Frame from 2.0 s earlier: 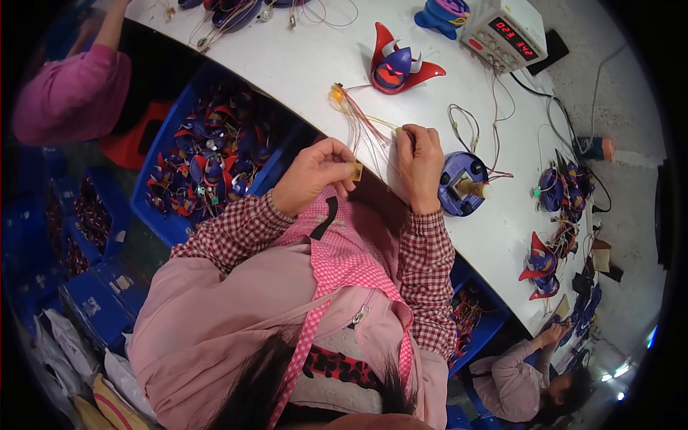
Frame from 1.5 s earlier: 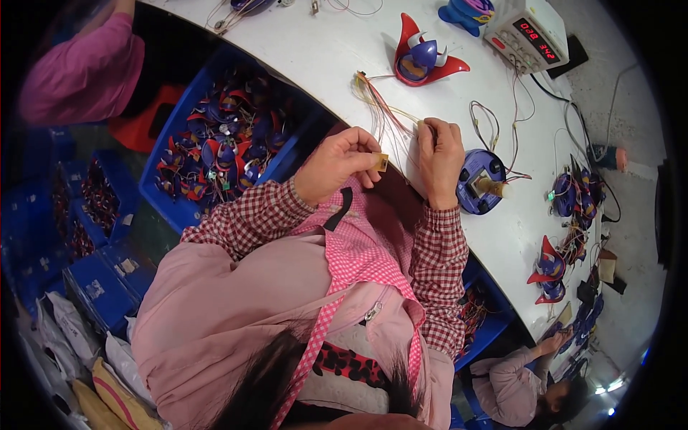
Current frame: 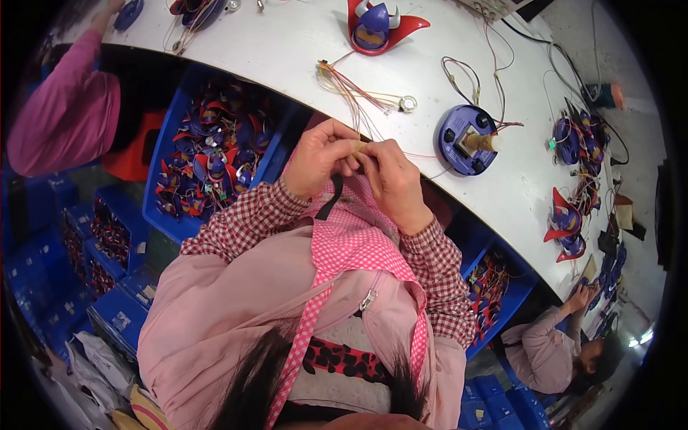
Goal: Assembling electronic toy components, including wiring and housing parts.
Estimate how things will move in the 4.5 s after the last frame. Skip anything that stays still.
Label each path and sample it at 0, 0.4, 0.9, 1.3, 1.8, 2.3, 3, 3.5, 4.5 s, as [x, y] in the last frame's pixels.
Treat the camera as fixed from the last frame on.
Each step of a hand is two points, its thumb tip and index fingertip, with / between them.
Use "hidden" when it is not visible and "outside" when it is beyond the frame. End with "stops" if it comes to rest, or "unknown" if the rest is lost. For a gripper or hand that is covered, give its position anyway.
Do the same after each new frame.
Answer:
purple horned toy head with red collar: [374, 25] [374, 25] [374, 25] [374, 25] [374, 25] [382, 26] [381, 19] [403, 44] [409, 45]
round purple toy base: [468, 140] [468, 140] [477, 128] [473, 140] stops
wired battery test plug: [478, 142] [478, 142] [483, 145] [531, 159] [516, 165] [521, 168] stops
wire harness with small circuit boards: [353, 99] [343, 89] [343, 89] [343, 89] [343, 89] [343, 89] [369, 92] [379, 120] [378, 125]
left hand: [352, 142]/[354, 138] [437, 174]/[454, 101] [457, 172]/[479, 111] [452, 160]/[479, 103] [355, 48]/[330, 12] [381, 47]/[370, 15] [398, 33]/[392, 16] [417, 58]/[413, 43] [425, 59]/[420, 44]
right hand: [366, 159]/[370, 150] [474, 161]/[498, 147] [468, 134]/[480, 134] [537, 154]/[539, 155] [529, 158]/[532, 158] [350, 96]/[358, 76] [362, 78]/[369, 67] [401, 106]/[428, 82] [410, 171]/[407, 153]

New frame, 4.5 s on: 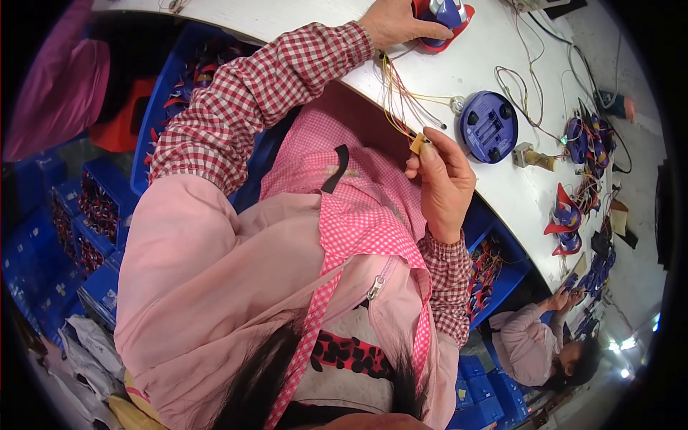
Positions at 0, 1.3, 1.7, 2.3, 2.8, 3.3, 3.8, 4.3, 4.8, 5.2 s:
purple horned toy head with red collar: [442, 18] [498, 103] [505, 115] hidden hidden hidden hidden hidden hidden hidden
round purple toy base: [489, 127] [486, 137] [490, 144] outside hidden hidden hidden hidden hidden hidden
wire harness with small circuit boards: [398, 97] [462, 150] [464, 159] hidden hidden hidden hidden hidden hidden hidden
purple horned toy head with red collar: hidden hidden hidden hidden [589, 124] [589, 124] [589, 124] [589, 122] [585, 100] [640, 112]
round purple toy base: [575, 140] [575, 140] [575, 140] [575, 140] [575, 140] [575, 140] [575, 140] [577, 144] [598, 161] [630, 212]
wire harness with small circuit boards: hidden hidden hidden hidden hidden hidden hidden hidden [527, 109] [609, 142]
left hand: [453, 35]/[449, 20] [479, 120]/[492, 94] [486, 132]/[495, 108] unknown
right hand: [429, 149]/[426, 130] [512, 119]/[524, 117] [522, 118]/[531, 112] [377, 79]/[371, 63] [468, 181]/[474, 163] [563, 231]/[560, 227] [583, 163]/[583, 165] [571, 143]/[568, 150] [594, 156]/[598, 155] [625, 221]/[624, 212]

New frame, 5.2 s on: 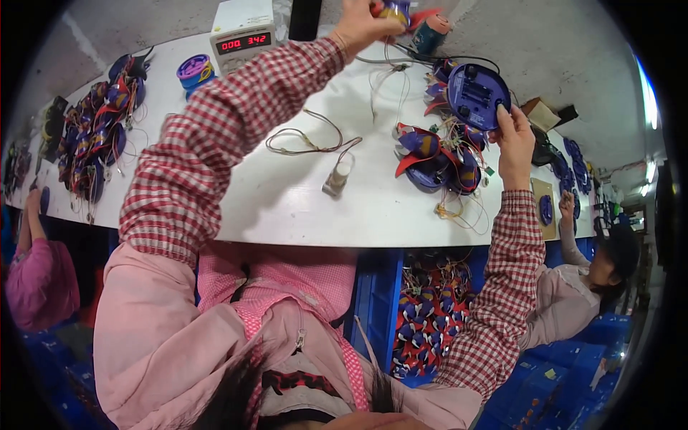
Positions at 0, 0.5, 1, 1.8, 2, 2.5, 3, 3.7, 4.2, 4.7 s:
wired battery test plug: [338, 178] [338, 178] [338, 178] [344, 165] [290, 162] [257, 179] [265, 172] stops
purple horned toy head with red collar: [397, 14] [280, 64] [198, 126] [187, 143] stops
round purple toy base: [478, 97] [323, 185] [274, 170] [264, 174] [272, 170] [267, 176] stops
wire harness with small circuit boards: [387, 81] [149, 191] [203, 183] [185, 176] [185, 176] [185, 176] [185, 176] [208, 206] [205, 202] [196, 202]
left hand: [407, 34]/[393, 3] [181, 89]/[141, 4] [208, 144]/[189, 113] [246, 163]/[235, 143] [253, 157]/[250, 149] [247, 161]/[249, 156] [239, 155]/[241, 151] [207, 183]/[208, 175] [192, 179]/[191, 166] [173, 231]/[174, 229]
right hand: [501, 110]/[498, 104] [368, 132]/[356, 119] [277, 139]/[277, 137] [344, 161]/[347, 156] [294, 160]/[297, 153] [258, 185]/[260, 171] [259, 174]/[265, 164] [213, 242]/[216, 240] [223, 244]/[223, 250] [225, 251]/[222, 253]

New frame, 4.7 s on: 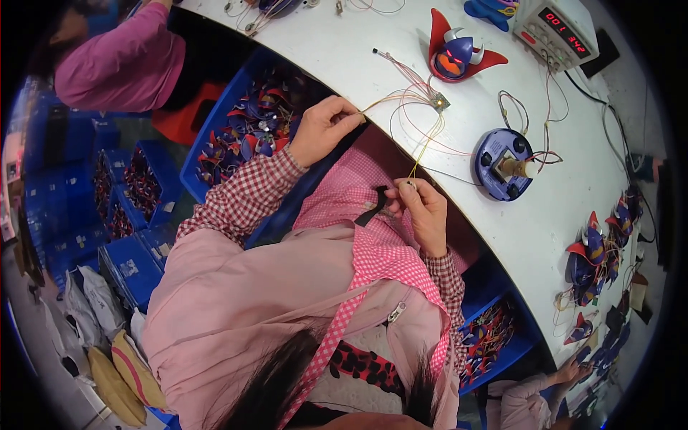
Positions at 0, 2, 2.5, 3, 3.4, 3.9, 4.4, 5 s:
wired battery test plug: [515, 168] [515, 168] [515, 168] [515, 168] [515, 168] [524, 166] [551, 206] [552, 221]
wire harness with small circuit boards: [414, 113] [443, 120] [444, 120] [440, 119] [448, 118] [432, 108] stops
left hand: [359, 117]/[358, 114] [411, 158]/[410, 162] unknown
right hand: [405, 186]/[396, 182] [414, 172]/[422, 166] [414, 174]/[422, 167] unknown

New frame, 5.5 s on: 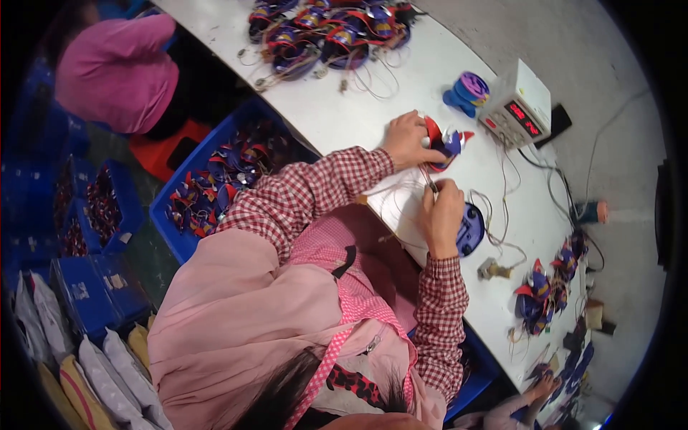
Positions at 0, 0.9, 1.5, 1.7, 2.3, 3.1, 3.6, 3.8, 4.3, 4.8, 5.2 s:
purple horned toy head with red collar: [445, 145] [465, 193] [463, 196] [457, 186] [452, 206] [206, 118] [165, 224] [180, 243] hidden hidden hidden
round purple toy base: [468, 228] [468, 228] [468, 228] [468, 228] [452, 233] [235, 132] hidden hidden hidden hidden hidden
wire harness with small circuit boards: [411, 191] [463, 236] [470, 226] [461, 223] [446, 235] [228, 163] [181, 240] hidden hidden hidden hidden
left hand: [440, 163]/[426, 134] [462, 201]/[471, 183] [454, 217]/[459, 182] [454, 211]/[451, 173] [444, 228]/[458, 197] [204, 132]/[216, 117] [173, 226]/[169, 221] [186, 243]/[182, 238] [199, 250]/[185, 237] [414, 138]/[417, 125] [517, 291]/[539, 272]
right hand: [427, 192]/[435, 188] [481, 226]/[481, 222] [479, 216]/[485, 219] [476, 213]/[483, 215] [480, 204]/[484, 207] [437, 199]/[438, 196] [425, 206]/[429, 203] [428, 207]/[433, 205] [423, 212]/[428, 211] [527, 314]/[525, 318] [523, 305]/[524, 311]

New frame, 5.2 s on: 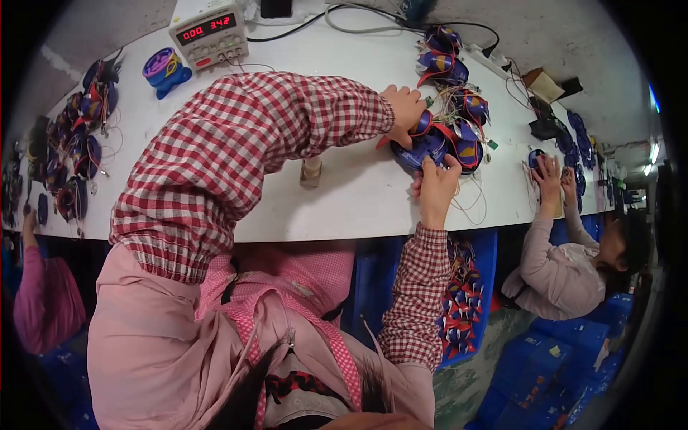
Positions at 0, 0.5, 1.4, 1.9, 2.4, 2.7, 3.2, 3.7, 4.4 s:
wired battery test plug: [311, 171] [311, 171] [311, 171] [311, 171] [311, 171] [317, 154] [260, 190] [269, 192] [249, 201]
purple horned toy head with red collar: [415, 121] [372, 43] [205, 99] [148, 138] [146, 143] stops
round purple toy base: [421, 150] [393, 161] [404, 179] [271, 177] [273, 182] [271, 182] [268, 187] [268, 193] [243, 201]
wire harness with small circuit boards: hidden [367, 88] [102, 230] [170, 186] [141, 190] [141, 190] [141, 190] [141, 190] [157, 178]
left hand: [406, 148]/[415, 106] [397, 61]/[378, 50] unknown
right hand: [426, 156]/[441, 157] [420, 162]/[419, 157] [480, 200]/[466, 178] [288, 191]/[294, 186] [334, 163]/[353, 146] [313, 151]/[321, 143] [259, 190]/[263, 179] [261, 192]/[270, 186] [186, 200]/[181, 181]

